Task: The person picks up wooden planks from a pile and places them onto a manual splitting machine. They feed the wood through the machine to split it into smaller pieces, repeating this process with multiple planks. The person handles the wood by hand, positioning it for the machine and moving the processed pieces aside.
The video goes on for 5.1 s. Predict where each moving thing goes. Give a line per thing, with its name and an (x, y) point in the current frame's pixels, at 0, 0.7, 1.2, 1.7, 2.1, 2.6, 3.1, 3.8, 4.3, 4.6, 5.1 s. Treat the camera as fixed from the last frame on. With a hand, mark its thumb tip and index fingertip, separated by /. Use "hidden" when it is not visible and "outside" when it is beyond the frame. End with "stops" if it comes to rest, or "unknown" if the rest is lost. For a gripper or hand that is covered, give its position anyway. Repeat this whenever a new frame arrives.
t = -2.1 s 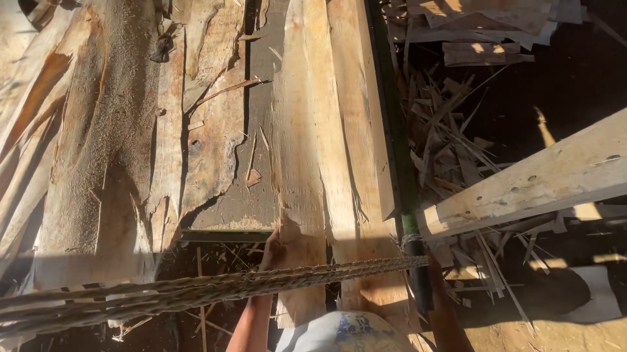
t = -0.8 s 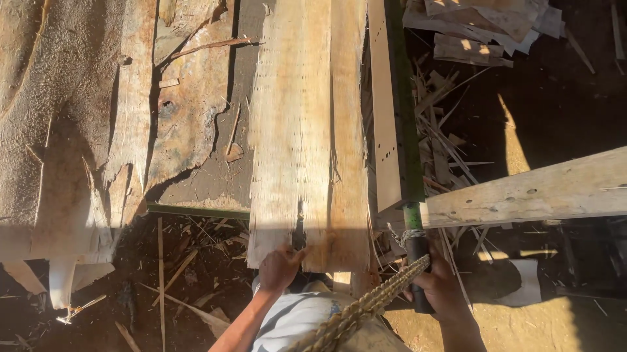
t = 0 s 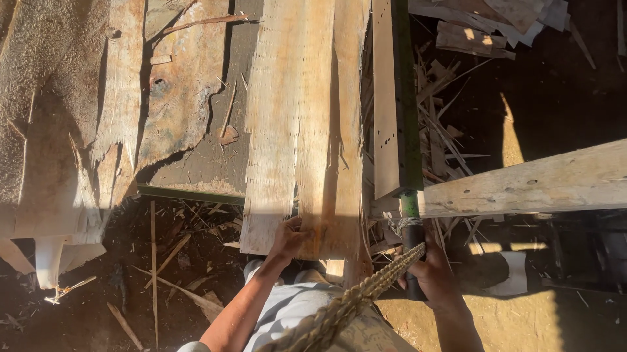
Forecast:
pale wood veneer sheet: (306, 125) (303, 129) (308, 116) (307, 121) (308, 119) (302, 129) (309, 138) (302, 121) (311, 93) (316, 92) (304, 101)
green cutter lever with long blade: (402, 145) (382, 145) (382, 133) (390, 124) (375, 133) (431, 149) (451, 149) stops
left hand: (314, 233)/(316, 222) (313, 220)/(310, 203) (320, 187)/(316, 164) (319, 176)/(314, 158) (319, 176)/(316, 155) (311, 195)/(306, 175) (310, 205)/(295, 172) (342, 201)/(346, 180) (273, 185)/(253, 169) (247, 191)/(234, 180) (243, 219)/(236, 218)
right hand: (401, 257)/(404, 237) (386, 254)/(394, 236) (390, 253)/(397, 240) (391, 253)/(398, 240) (351, 251)/(358, 240) (375, 261)/(389, 252) (405, 246)/(390, 231) (358, 244)/(349, 239) (343, 228)/(342, 224) (332, 231)/(336, 217) (320, 223)/(341, 208)

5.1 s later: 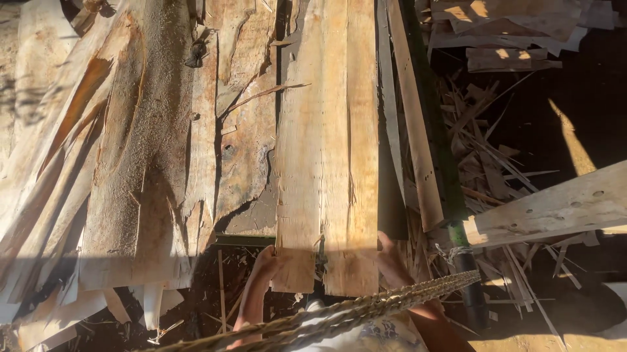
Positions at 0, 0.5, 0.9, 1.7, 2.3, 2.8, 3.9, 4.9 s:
pale wood veneer sheet: (329, 147) (351, 145) (341, 140) (334, 167) (365, 168) (373, 159) (370, 168) (366, 161)
green cutter lever with long blade: (439, 164) (439, 164) (439, 164) (439, 164) (439, 164) (439, 164) (451, 181) (444, 175)
left hand: (291, 257)/(285, 257) (339, 238)/(339, 220) (345, 228)/(351, 223) (309, 272)/(317, 268) (348, 277)/(346, 258) (344, 254)/(343, 248) (343, 231)/(338, 220) (335, 204)/(332, 191)
right hand: (360, 250)/(378, 235) (371, 218)/(375, 189) (311, 230)/(310, 197) (372, 267)/(372, 263) (426, 292)/(428, 291) (427, 302)/(427, 301) (476, 287)/(470, 253) (456, 278)/(467, 244)

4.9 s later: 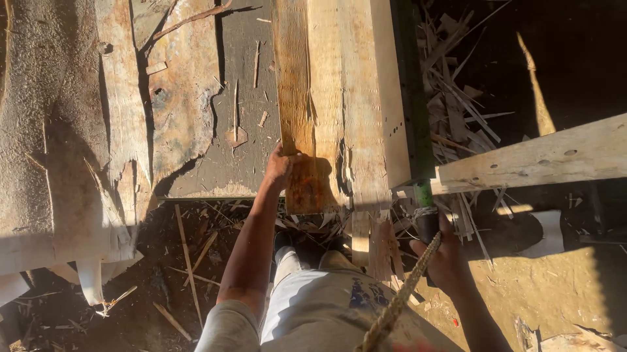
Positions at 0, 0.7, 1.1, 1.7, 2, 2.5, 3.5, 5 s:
pale wood veneer sheet: (331, 106) (325, 112) (316, 121) (312, 145) (309, 147) (314, 149) (320, 134) (346, 119)
green cutter lever with long blade: (412, 135) (382, 125) (403, 146) (419, 160) stops
left hand: (295, 156)/(291, 140) (301, 156)/(296, 149) (287, 164)/(289, 161) (283, 185)/(279, 185) (283, 183)/(276, 185) (284, 157)/(282, 159) (301, 141)/(300, 135) (309, 94)/(312, 95)
right hand: (413, 242)/(428, 207) (385, 243)/(389, 232) (402, 241)/(411, 230) (333, 199)/(341, 174) (333, 197)/(329, 196) (367, 259)/(366, 253) (369, 250)/(372, 238) (395, 278)/(397, 271)

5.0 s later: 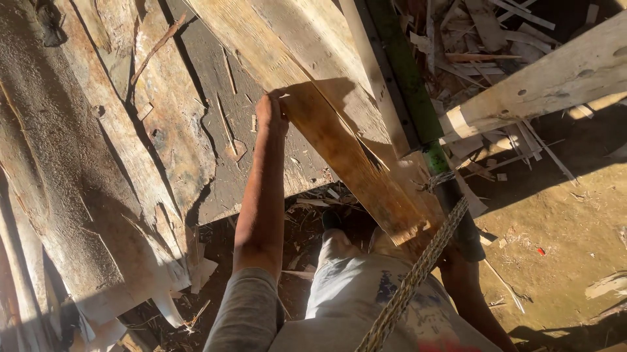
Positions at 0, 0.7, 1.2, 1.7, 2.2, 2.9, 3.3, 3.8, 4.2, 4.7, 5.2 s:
pale wood veneer sheet: (328, 103) (331, 85) (201, 132) (214, 175) (206, 172) (202, 153) (212, 151) (198, 165) (180, 171) (172, 171) (182, 183)
green cutter lever with long blade: (416, 117) (416, 117) (416, 117) (416, 117) (418, 134) (399, 125) (439, 103) (398, 97) (414, 105) (407, 95) (402, 106)
left hand: (281, 90)/(286, 88) (300, 53)/(299, 47) (152, 170)/(159, 165) (216, 219)/(222, 223) (224, 195)/(230, 198) (237, 172)/(239, 176) (236, 165)/(239, 171) (234, 166)/(236, 168) (240, 176)/(237, 181) (219, 175)/(208, 193) (256, 150)/(245, 122)
right hand: (438, 254)/(437, 246) (435, 260)/(433, 251) (425, 247)/(426, 235) (450, 226)/(442, 211) (471, 253)/(459, 209) (425, 244)/(433, 221) (469, 254)/(478, 218) (433, 240)/(442, 214) (442, 256)/(454, 225) (439, 254)/(447, 225) (436, 257)/(446, 224)

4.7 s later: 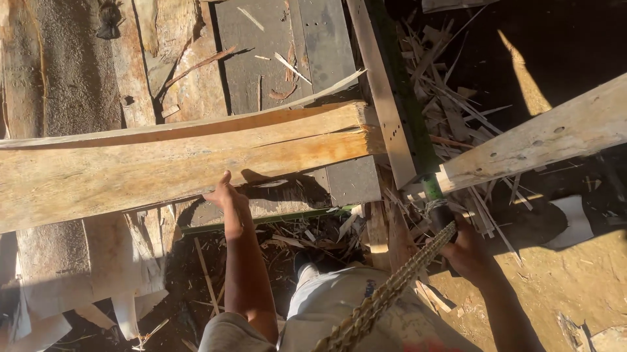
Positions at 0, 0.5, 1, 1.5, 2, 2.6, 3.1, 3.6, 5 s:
pale wood veneer sheet: (181, 161) (196, 167) (205, 150) (211, 145) (209, 138) (210, 92) (212, 84) (205, 86) (219, 81)
green cutter lever with long blade: (407, 122) (403, 128) (409, 129) (403, 130) (408, 128) (404, 116) (392, 109) (389, 113) (386, 104)
left hand: (225, 174)/(206, 192) (269, 155)/(265, 129) (260, 109)/(262, 108) (241, 150)/(209, 150) (221, 165)/(213, 178) (233, 112)/(215, 118) (245, 105)/(237, 113) (242, 110)/(240, 122) (455, 222)/(438, 202)
right hand: (430, 242)/(436, 221) (429, 241)/(437, 215) (426, 236)/(438, 212) (422, 240)/(438, 224) (428, 243)/(439, 220) (424, 242)/(441, 216) (413, 237)/(425, 225) (412, 242)/(421, 226) (419, 230)/(424, 222)

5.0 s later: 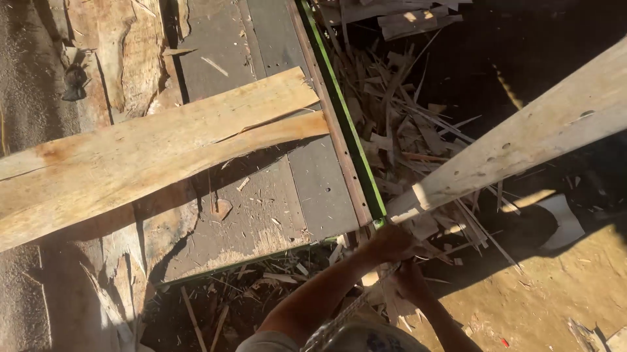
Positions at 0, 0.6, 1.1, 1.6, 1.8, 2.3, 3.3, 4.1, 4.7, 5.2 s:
pale wood veneer sheet: (165, 152) (165, 152) (165, 152) (165, 152) (136, 153) (118, 191) (181, 134) (156, 139) (162, 120) (185, 140)
green cutter lever with long blade: (348, 135) (361, 138) (345, 145) (343, 135) (352, 146) (370, 163) (370, 163) (363, 163) (353, 142) (353, 135)
left hand: (424, 245)/(408, 225) (451, 228)/(426, 219) (415, 245)/(408, 241) (227, 178)/(235, 180) (200, 172)/(207, 177) (120, 220)/(113, 218) (211, 183)/(191, 190) (207, 177)/(204, 181) (218, 156)/(217, 156) (248, 182)/(250, 185)
right hand: (395, 254)/(400, 246) (404, 259)/(407, 245) (376, 257)/(380, 263) (387, 249)/(393, 239) (390, 249)/(397, 238) (356, 262)/(383, 229) (353, 270)/(344, 267) (404, 259)/(404, 223) (396, 248)/(402, 221) (393, 246)/(400, 214)

